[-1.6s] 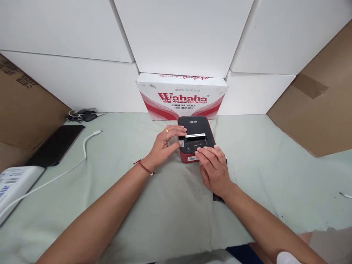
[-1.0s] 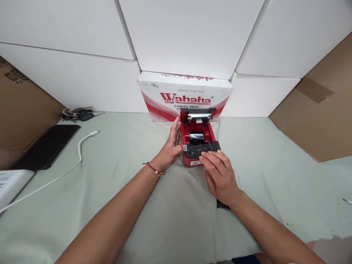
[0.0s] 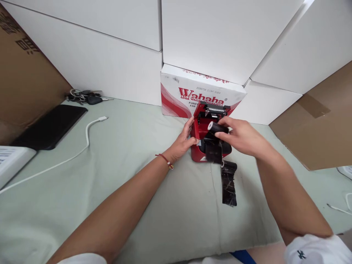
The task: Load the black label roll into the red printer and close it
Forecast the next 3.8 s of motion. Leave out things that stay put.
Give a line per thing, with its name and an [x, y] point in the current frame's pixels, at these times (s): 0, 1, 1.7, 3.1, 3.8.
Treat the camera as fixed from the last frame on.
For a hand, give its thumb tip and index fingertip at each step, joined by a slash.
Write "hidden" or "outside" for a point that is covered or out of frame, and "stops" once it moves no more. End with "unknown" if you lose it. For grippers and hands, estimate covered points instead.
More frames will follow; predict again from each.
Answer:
black label roll: [218, 130] [249, 168] stops
black label roll: [229, 169] [236, 168] [208, 132] hidden hidden
left hand: [199, 140]/[195, 116] [197, 139]/[196, 118] [197, 140]/[197, 118] [197, 134]/[205, 134] [201, 141]/[193, 113]
right hand: [218, 132]/[215, 127] [237, 169]/[225, 164] [208, 132]/[204, 129] [219, 162]/[213, 151] [232, 151]/[230, 136]

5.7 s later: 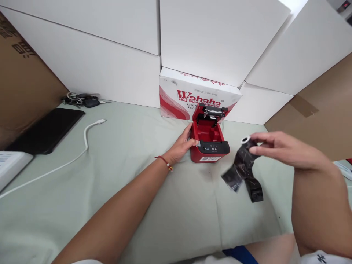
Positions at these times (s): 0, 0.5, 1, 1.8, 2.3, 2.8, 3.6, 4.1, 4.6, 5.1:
black label roll: [252, 183] [247, 164] [257, 164] [205, 138] [206, 137] [210, 135] hidden hidden hidden [206, 137]
black label roll: [249, 145] [220, 190] stops
left hand: [198, 140]/[195, 120] [198, 140]/[197, 120] [198, 140]/[197, 120] [197, 141]/[196, 120] [198, 140]/[196, 120] [196, 132]/[193, 115] [200, 132]/[203, 139] [199, 141]/[193, 114] [201, 141]/[192, 116] [199, 141]/[192, 119]
right hand: [246, 149]/[240, 146] [248, 161]/[241, 157] [253, 165]/[243, 162] [203, 134]/[200, 134] [212, 157]/[207, 146] [217, 162]/[211, 150] [219, 162]/[212, 150] [219, 162]/[213, 149] [233, 120]/[218, 122] [235, 106]/[222, 110]

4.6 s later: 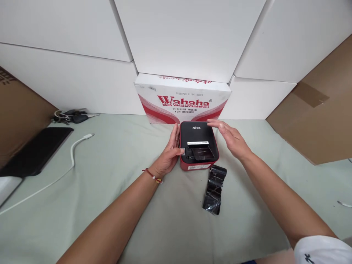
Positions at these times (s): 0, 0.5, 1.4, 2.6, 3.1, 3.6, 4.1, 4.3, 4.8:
black label roll: hidden [195, 143] [198, 137] [239, 167] stops
black label roll: [218, 173] [218, 173] [218, 173] [215, 151] [195, 137] [189, 142] [196, 142] [197, 142] hidden
left hand: [187, 149]/[179, 122] [186, 149]/[181, 124] [186, 149]/[184, 125] [186, 148]/[184, 125] [186, 148]/[185, 124] [186, 148]/[185, 125] [178, 107]/[182, 104] [179, 110]/[188, 113] [181, 144]/[189, 148]
right hand: [218, 124]/[206, 126] [218, 109]/[208, 113] [200, 140]/[195, 135] [219, 153]/[214, 147] [201, 137]/[197, 133] [197, 173]/[188, 163] [206, 173]/[197, 159] stops

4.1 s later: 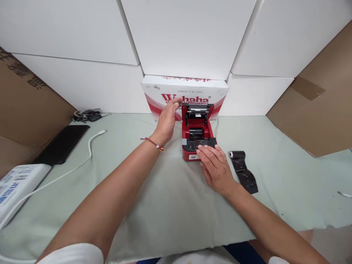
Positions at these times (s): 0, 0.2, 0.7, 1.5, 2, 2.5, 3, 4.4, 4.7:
black label roll: [238, 157] [238, 157] [238, 157] [238, 157] [238, 157] [238, 157] [238, 157] [199, 132] [199, 133]
black label roll: [196, 133] [196, 133] hidden hidden [192, 134] [199, 132] [228, 161] [217, 195] [217, 195]
left hand: [179, 102]/[183, 100] [179, 104]/[188, 108] [182, 134]/[190, 139] [186, 141]/[181, 114] [187, 139]/[186, 120] stops
right hand: [205, 162]/[196, 147] [206, 162]/[195, 148] [206, 163]/[196, 148] [207, 162]/[196, 149] [200, 132]/[200, 138] [202, 135]/[199, 131] [226, 164]/[227, 163] [202, 134]/[200, 132] [198, 134]/[197, 132]

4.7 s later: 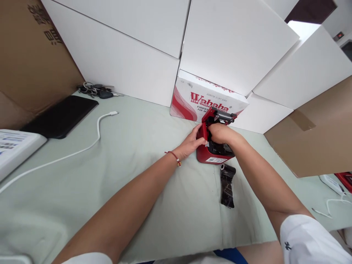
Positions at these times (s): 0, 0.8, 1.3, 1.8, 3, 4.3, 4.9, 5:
red printer with black lid: [215, 139] [215, 139] [222, 141] [220, 141] [213, 141] stops
black label roll: [214, 138] [213, 138] [212, 137] hidden [244, 169] stops
black label roll: [228, 171] [228, 171] [228, 171] [228, 171] [228, 171] [228, 170] [217, 137] [213, 136]
left hand: [207, 141]/[204, 122] [206, 141]/[203, 121] [212, 109]/[214, 112] [211, 139]/[208, 143] [204, 144]/[205, 123] stops
right hand: [212, 138]/[210, 136] [220, 164]/[221, 150] [222, 165]/[221, 149] [223, 165]/[224, 149] [232, 138]/[225, 144] [230, 168]/[225, 165] [220, 139]/[217, 134] [216, 139]/[213, 136]

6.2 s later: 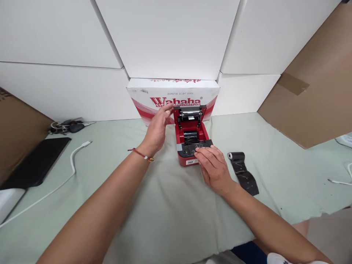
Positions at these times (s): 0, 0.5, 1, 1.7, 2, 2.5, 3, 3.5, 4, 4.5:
black label roll: [237, 158] [237, 158] [237, 158] [237, 158] [237, 158] [237, 158] [237, 158] [241, 150] [229, 142] [192, 135]
black label roll: [190, 136] hidden hidden [191, 138] [191, 135] [220, 132] [219, 167] stops
left hand: [169, 111]/[173, 104] [173, 140]/[183, 144] [180, 147]/[175, 118] [180, 147]/[178, 125] stops
right hand: [203, 162]/[190, 155] [203, 163]/[191, 156] [204, 163]/[195, 154] [203, 98]/[203, 103] [193, 137]/[188, 135] [216, 139]/[213, 132] [239, 150]/[235, 150] [239, 151]/[232, 147] [224, 145]/[220, 140] [194, 136]/[190, 135]

